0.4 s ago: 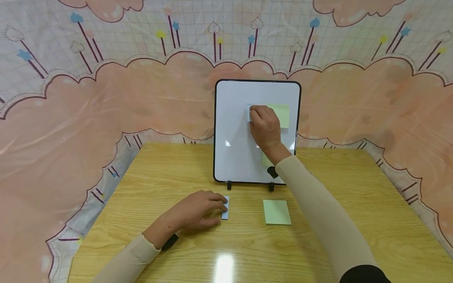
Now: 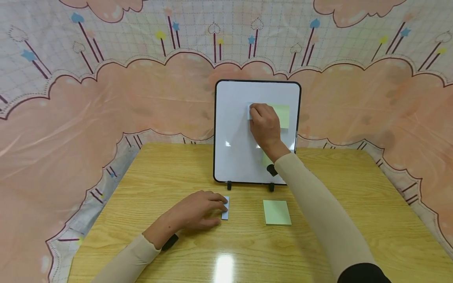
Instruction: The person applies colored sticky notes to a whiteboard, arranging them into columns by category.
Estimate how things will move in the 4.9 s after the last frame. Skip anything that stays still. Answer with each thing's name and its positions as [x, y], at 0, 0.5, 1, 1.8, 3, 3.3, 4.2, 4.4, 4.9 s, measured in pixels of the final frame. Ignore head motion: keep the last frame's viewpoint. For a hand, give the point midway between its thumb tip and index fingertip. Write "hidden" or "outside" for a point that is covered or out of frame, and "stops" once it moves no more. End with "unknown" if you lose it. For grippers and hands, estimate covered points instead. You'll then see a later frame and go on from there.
right hand: [247, 111] [247, 110] [246, 110] [247, 113] [242, 122] [242, 123] stops

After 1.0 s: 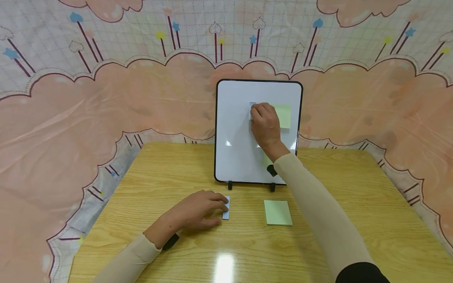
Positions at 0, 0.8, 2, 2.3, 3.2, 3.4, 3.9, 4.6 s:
right hand: [248, 111] [248, 114] [243, 122] stops

